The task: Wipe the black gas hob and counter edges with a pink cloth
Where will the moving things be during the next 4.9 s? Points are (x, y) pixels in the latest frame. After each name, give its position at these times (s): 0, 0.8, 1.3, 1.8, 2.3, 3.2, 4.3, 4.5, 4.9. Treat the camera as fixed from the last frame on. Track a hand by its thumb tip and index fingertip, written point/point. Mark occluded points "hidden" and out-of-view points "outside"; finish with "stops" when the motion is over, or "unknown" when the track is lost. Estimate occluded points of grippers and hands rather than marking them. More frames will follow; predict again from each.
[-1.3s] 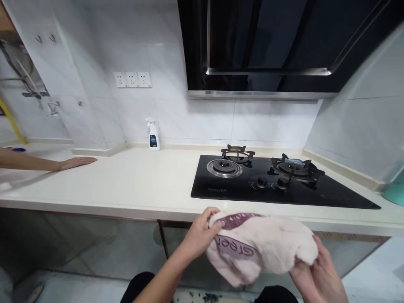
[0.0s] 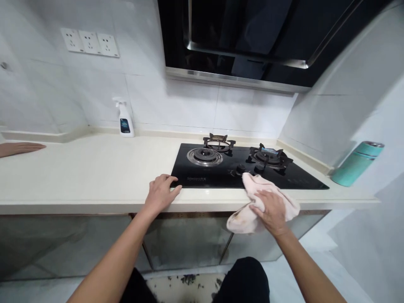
pink cloth: (260, 203) (218, 205) (244, 202) (235, 197) (248, 197) (214, 201) (250, 200) (225, 203) (258, 188)
right hand: (250, 204)/(252, 195) (209, 193)/(215, 197) (242, 168)/(246, 174) (221, 195)/(225, 182) (242, 188)/(242, 180) (205, 199)/(210, 194) (243, 205)/(255, 197) (218, 208)/(219, 198) (252, 179)/(255, 175)

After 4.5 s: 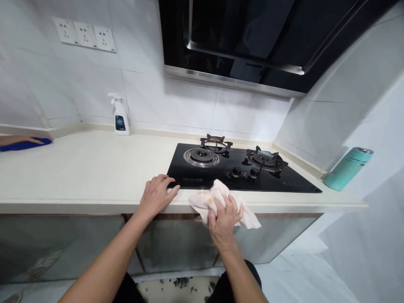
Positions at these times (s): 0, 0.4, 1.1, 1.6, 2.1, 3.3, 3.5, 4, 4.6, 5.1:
pink cloth: (221, 205) (254, 190) (213, 174) (222, 167) (184, 178) (179, 173) (175, 187) (201, 171) (177, 189) (163, 166)
left hand: (176, 186)/(175, 182) (176, 187)/(175, 182) (176, 188)/(174, 183) (177, 189)/(175, 184) (170, 184)/(171, 177) (189, 176)/(184, 166) (183, 191)/(184, 178) (204, 174)/(206, 166) (178, 198)/(184, 183) (169, 167)/(170, 164)
right hand: (214, 209)/(215, 199) (248, 181)/(251, 178) (212, 166)/(212, 164) (209, 166)/(214, 165) (188, 178)/(186, 175) (225, 187)/(223, 182) (225, 187)/(223, 182) (226, 187)/(223, 183) (227, 190)/(224, 185) (227, 193)/(224, 185)

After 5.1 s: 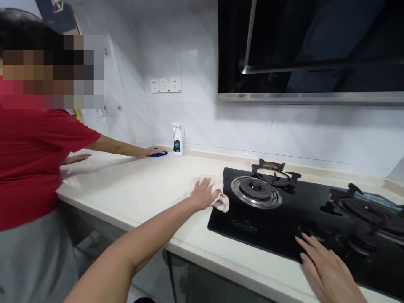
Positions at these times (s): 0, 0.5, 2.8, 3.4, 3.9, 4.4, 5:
pink cloth: (210, 192) (214, 182) (162, 186) (180, 219) (115, 204) (141, 221) (126, 223)
left hand: (217, 195)/(218, 190) (225, 182)/(221, 176) (168, 184)/(166, 177) (189, 225)/(193, 206) (126, 201)/(126, 193) (144, 227)/(144, 215) (134, 238)/(133, 217)

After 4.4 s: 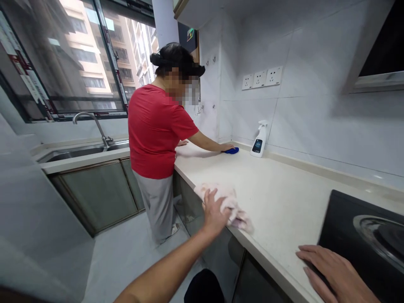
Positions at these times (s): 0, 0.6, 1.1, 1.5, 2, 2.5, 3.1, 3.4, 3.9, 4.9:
pink cloth: (224, 205) (214, 200) (227, 213) (289, 274) (269, 257) (266, 211) (261, 228) (274, 199) (294, 190) (326, 202)
left hand: (227, 211)/(226, 201) (219, 216)/(218, 197) (235, 233)/(232, 213) outside/(311, 283) (244, 211)/(247, 204) (244, 192)/(245, 191) (244, 192)/(245, 189) (243, 190)/(244, 190) (243, 189)/(243, 194) (244, 191)/(244, 195)

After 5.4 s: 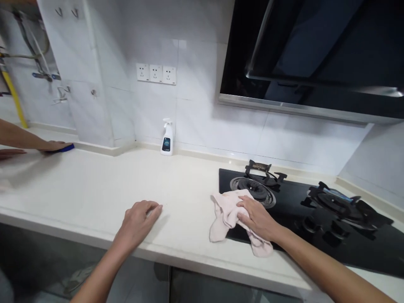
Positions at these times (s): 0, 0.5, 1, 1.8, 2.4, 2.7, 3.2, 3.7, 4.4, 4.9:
pink cloth: (237, 214) (258, 215) (270, 211) (232, 175) (220, 186) (241, 204) (254, 177) (249, 183) (261, 195) (233, 196)
right hand: (236, 215)/(234, 208) (261, 213)/(260, 210) (264, 202)/(268, 205) (233, 169)/(235, 166) (223, 190)/(224, 184) (250, 209)/(245, 202) (263, 174)/(259, 167) (252, 177)/(251, 178) (264, 189)/(268, 188) (240, 189)/(238, 183)

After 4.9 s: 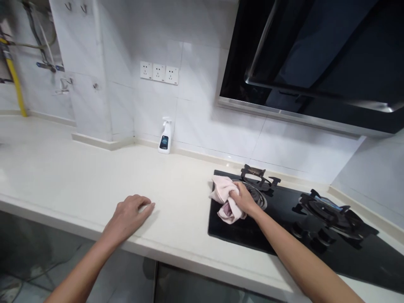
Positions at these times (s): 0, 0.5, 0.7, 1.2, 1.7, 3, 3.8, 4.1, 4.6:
pink cloth: (226, 199) (219, 188) (219, 195) (278, 231) (221, 215) hidden (276, 226) (299, 247) (339, 255)
right hand: (233, 192)/(232, 186) (220, 186)/(221, 182) (225, 198)/(221, 192) (284, 223)/(274, 213) (202, 223)/(199, 219) unknown

